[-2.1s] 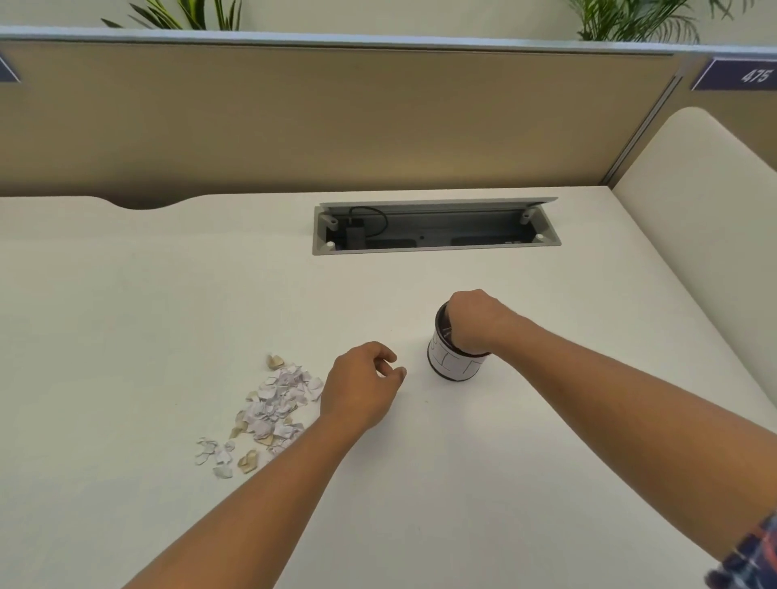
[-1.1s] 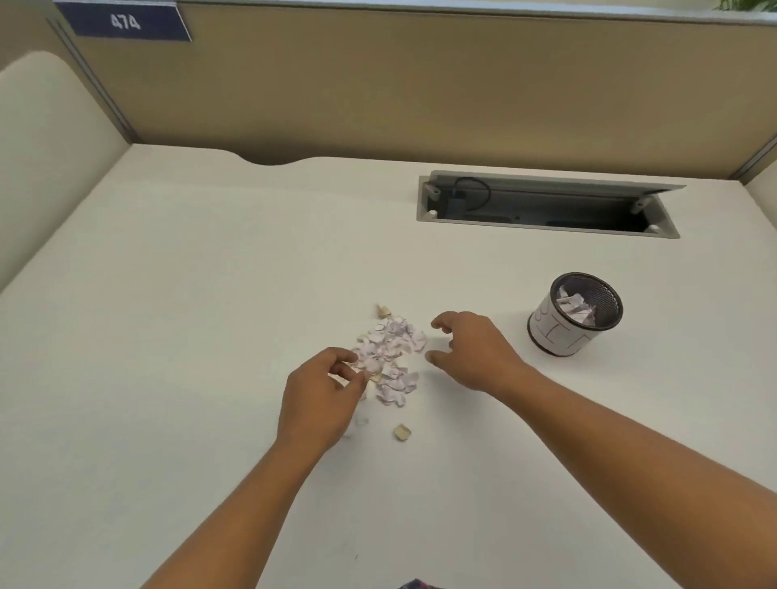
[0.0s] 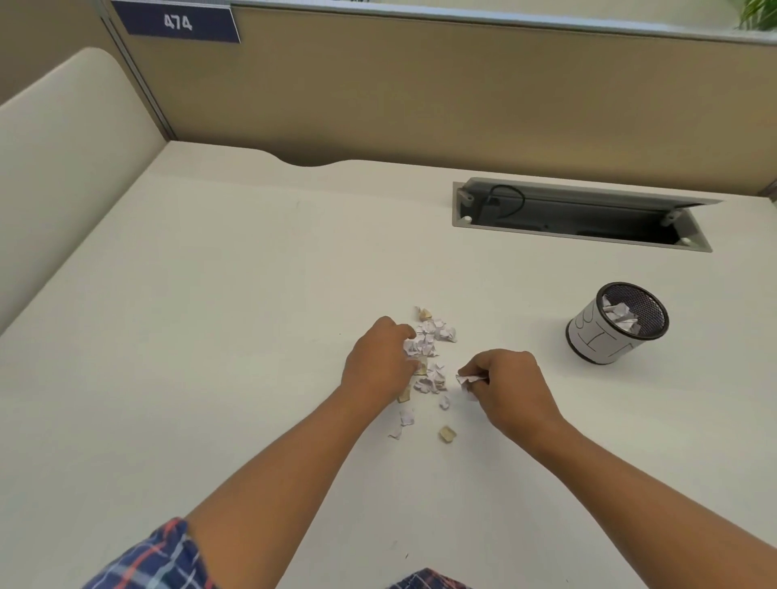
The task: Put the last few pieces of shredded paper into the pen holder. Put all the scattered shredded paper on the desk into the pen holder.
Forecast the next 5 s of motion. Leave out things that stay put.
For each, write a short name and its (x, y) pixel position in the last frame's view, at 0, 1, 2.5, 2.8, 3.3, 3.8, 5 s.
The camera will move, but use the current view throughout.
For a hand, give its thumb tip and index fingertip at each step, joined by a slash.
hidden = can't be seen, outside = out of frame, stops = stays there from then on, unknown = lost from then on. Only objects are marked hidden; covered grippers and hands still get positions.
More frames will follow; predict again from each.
clump of white paper shreds: (416, 347) (484, 331) (594, 307) hidden hidden hidden hidden
clump of white paper shreds: (467, 381) (551, 386) (645, 302) hidden hidden hidden hidden
left hand: (416, 359)/(411, 335) (497, 331)/(499, 336) (609, 295)/(616, 288) (599, 299)/(595, 296) (575, 312)/(568, 308) (471, 353)/(466, 344) (396, 386)/(396, 392)
right hand: (479, 380)/(460, 375) (542, 381)/(543, 389) (644, 296)/(624, 280) (614, 311)/(614, 306) (648, 302)/(611, 293) (559, 349)/(555, 342) (440, 365)/(442, 359)

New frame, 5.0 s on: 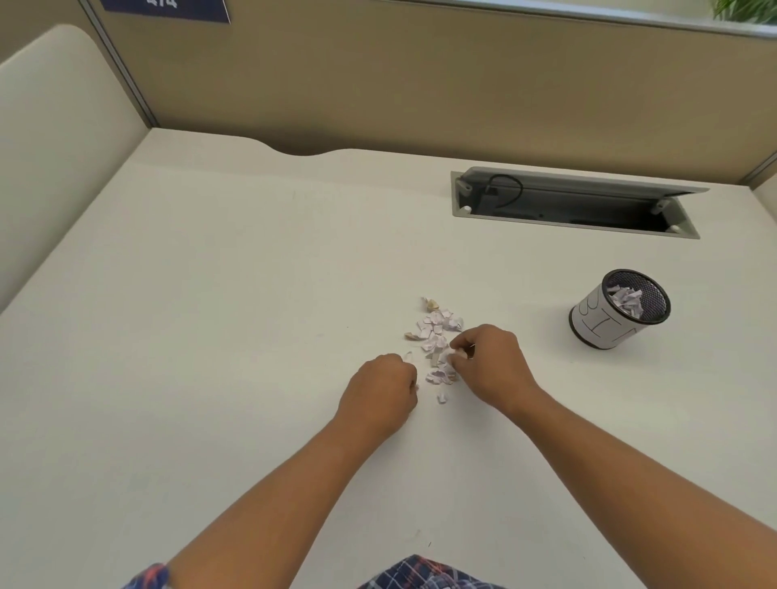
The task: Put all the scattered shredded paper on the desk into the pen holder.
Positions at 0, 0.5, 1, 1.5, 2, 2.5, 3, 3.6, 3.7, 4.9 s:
small bunch of white and tan paper shreds: (414, 387) (393, 377) (458, 345) (662, 294) (661, 292) hidden hidden hidden hidden hidden
small bunch of paper shreds: (448, 359) (437, 374) (494, 368) (667, 380) (753, 310) (680, 284) (642, 296) hidden hidden hidden
left hand: (410, 378)/(408, 383) (396, 377)/(399, 381) (450, 336)/(451, 341) (634, 285)/(637, 289) (628, 275)/(632, 279) (618, 278)/(625, 279) (601, 277)/(607, 274) (542, 309)/(537, 304) (519, 321)/(516, 315) (402, 370)/(403, 348)
right hand: (452, 355)/(453, 349) (451, 374)/(437, 370) (482, 367)/(484, 361) (621, 378)/(625, 372) (693, 311)/(695, 306) (649, 291)/(626, 275) (627, 299)/(610, 292) (670, 268)/(645, 267) (666, 266)/(651, 264) (457, 365)/(444, 365)

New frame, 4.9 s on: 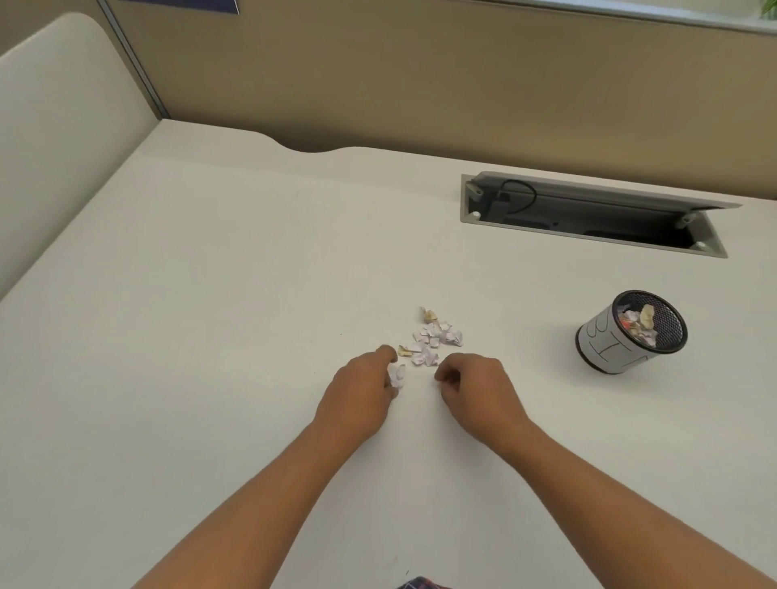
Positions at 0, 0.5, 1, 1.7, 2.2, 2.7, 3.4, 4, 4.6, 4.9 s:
clump of white and tan paper shreds: (420, 353) (420, 337) (422, 342) (454, 339) (622, 315) (628, 314) hidden hidden hidden hidden
clump of white paper shreds: (448, 335) (445, 331) (445, 350) (491, 364) (593, 405) (709, 385) (646, 316) hidden hidden hidden
tiny white paper scraps: hidden hidden hidden hidden hidden hidden hidden (506, 359) (494, 357) (462, 363)
left hand: (393, 384)/(396, 361) (417, 352)/(418, 303) (413, 338)/(417, 337) (459, 338)/(456, 350) (627, 314)/(628, 313) (642, 307)/(633, 300) (546, 353)/(532, 340) (500, 371)/(491, 361) (413, 384)/(406, 357) (392, 376)/(406, 380)
right hand: (450, 383)/(437, 381) (435, 333)/(445, 320) (452, 346)/(441, 345) (489, 366)/(492, 369) (593, 397)/(601, 403) (703, 378)/(718, 385) (664, 304)/(641, 294) (657, 308)/(632, 303) (479, 370)/(488, 348) (474, 369)/(463, 369)

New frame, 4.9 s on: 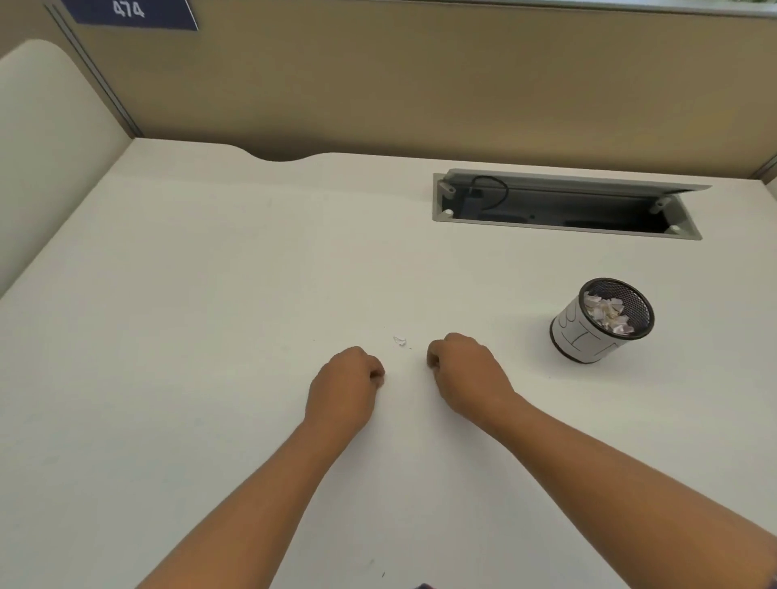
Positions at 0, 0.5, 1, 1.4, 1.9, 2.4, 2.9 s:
tiny white paper scraps: (433, 361) (434, 367) (475, 398) (626, 343) (660, 292) hidden hidden
thin white paper slivers: (399, 341) (400, 335) (428, 336) (592, 304) (602, 293) hidden hidden
left hand: (366, 378)/(379, 381) (385, 335)/(399, 332) (419, 333)/(429, 340) (591, 303)/(594, 302) (600, 283)/(603, 277) (477, 357)/(457, 335) (474, 363)/(452, 348)
right hand: (446, 366)/(437, 367) (447, 370)/(433, 369) (470, 398)/(482, 396) (611, 346)/(624, 346) (655, 294)/(648, 290) (621, 316)/(616, 318) (644, 278)/(615, 275)

